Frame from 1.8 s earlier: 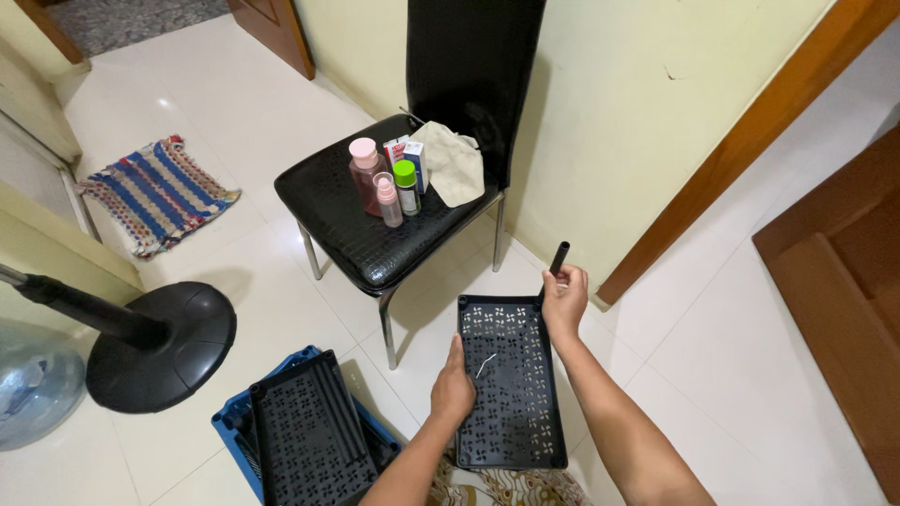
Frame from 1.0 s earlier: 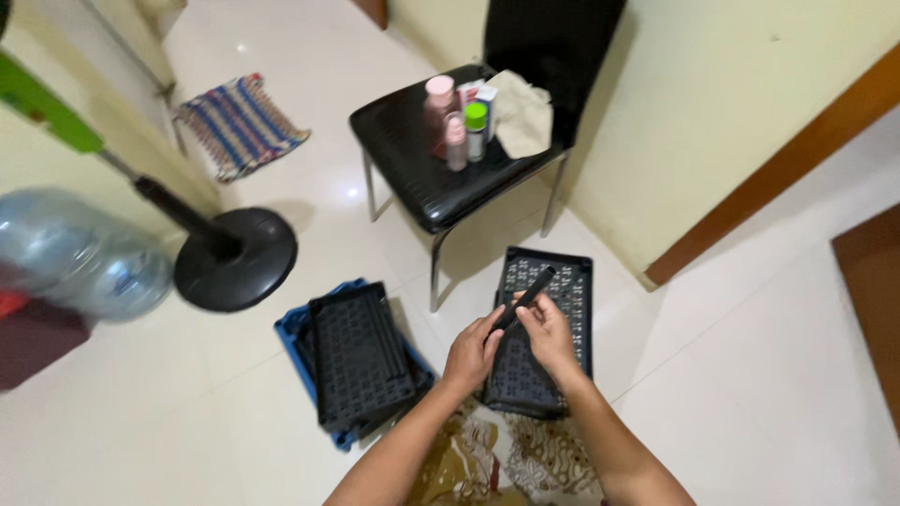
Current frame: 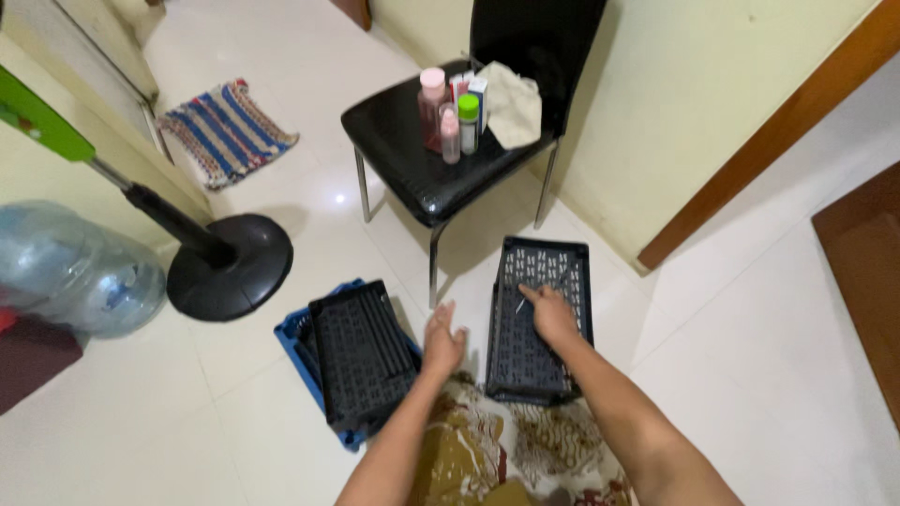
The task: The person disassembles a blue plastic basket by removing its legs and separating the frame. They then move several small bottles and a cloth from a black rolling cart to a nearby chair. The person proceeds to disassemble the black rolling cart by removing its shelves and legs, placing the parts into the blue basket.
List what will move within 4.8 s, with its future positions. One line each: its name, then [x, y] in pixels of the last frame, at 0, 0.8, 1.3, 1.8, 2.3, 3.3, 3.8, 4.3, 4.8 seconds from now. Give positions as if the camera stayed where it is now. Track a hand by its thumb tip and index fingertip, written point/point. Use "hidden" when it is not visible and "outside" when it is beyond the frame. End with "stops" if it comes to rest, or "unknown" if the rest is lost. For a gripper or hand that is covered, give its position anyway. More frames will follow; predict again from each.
small white twist tie: [522, 302] [438, 152] [443, 167] stops
black plastic shelf cart: [541, 320] [541, 320] [543, 314] [564, 303] [585, 333] [595, 343] [595, 338] [593, 333] [580, 332]
left hand: [462, 329]/[450, 301] [436, 223]/[417, 201] [496, 333]/[494, 347] [533, 358]/[535, 352] [545, 342]/[547, 337] [544, 350]/[549, 333] [546, 349]/[557, 358] [537, 348]/[548, 375] [533, 342]/[536, 371]
right hand: [544, 306]/[524, 290] [454, 161]/[453, 149] [514, 330]/[514, 328] [551, 358]/[552, 352] [562, 357]/[567, 323] [550, 354]/[549, 336] [588, 303]/[581, 294] [620, 284]/[617, 282] [604, 277]/[606, 276]

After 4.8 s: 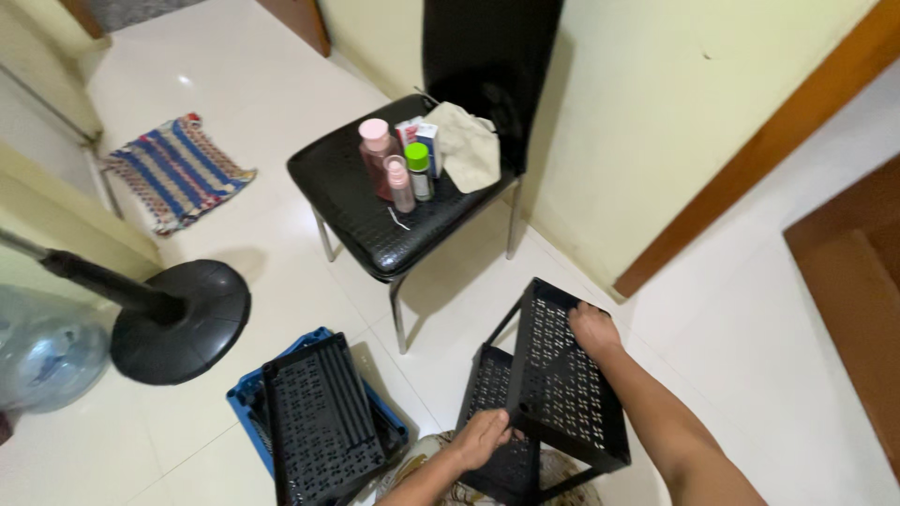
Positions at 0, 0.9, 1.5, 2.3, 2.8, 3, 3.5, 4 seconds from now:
black plastic shelf cart: [555, 391] [547, 386] [552, 388] [522, 366] [525, 371] [531, 371] [528, 378] [525, 381]
left hand: [505, 408]/[510, 437] [500, 402]/[513, 430] [530, 351]/[526, 315] [518, 324]/[518, 302] [501, 328]/[503, 297] [507, 324]/[499, 300] [460, 317]/[454, 298] [439, 265]/[431, 229]
right hand: [580, 321]/[582, 319] [583, 307]/[577, 312] [581, 317]/[579, 319] [423, 214]/[424, 208] [452, 218]/[439, 201] [483, 241]/[472, 227] [536, 374]/[532, 361] [509, 404]/[511, 384]

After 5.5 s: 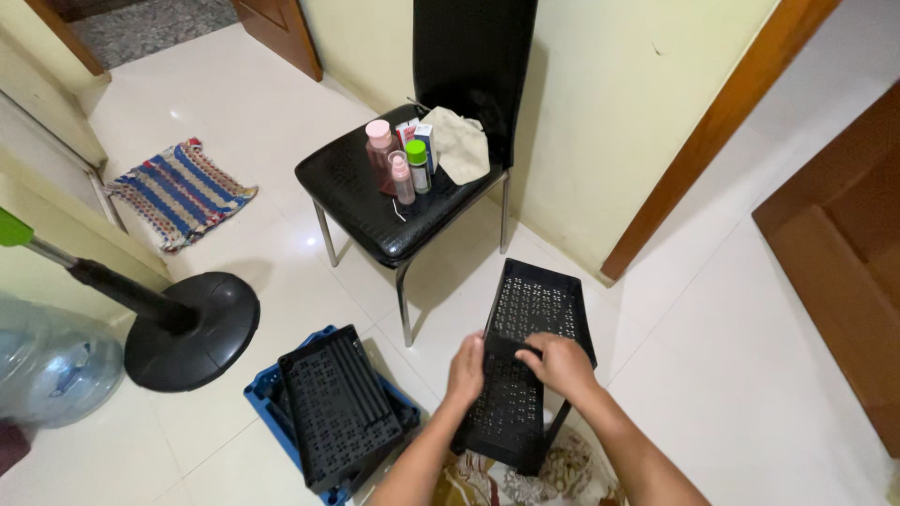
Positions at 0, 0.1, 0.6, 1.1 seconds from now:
black plastic shelf cart: [529, 344] [532, 353] [541, 373] [555, 378]
left hand: [478, 336]/[481, 330] [491, 354]/[500, 353] [518, 348]/[516, 344] [518, 351]/[517, 345]
right hand: [518, 355]/[527, 347] [521, 354]/[531, 349] [525, 351]/[509, 317] [524, 355]/[507, 331]

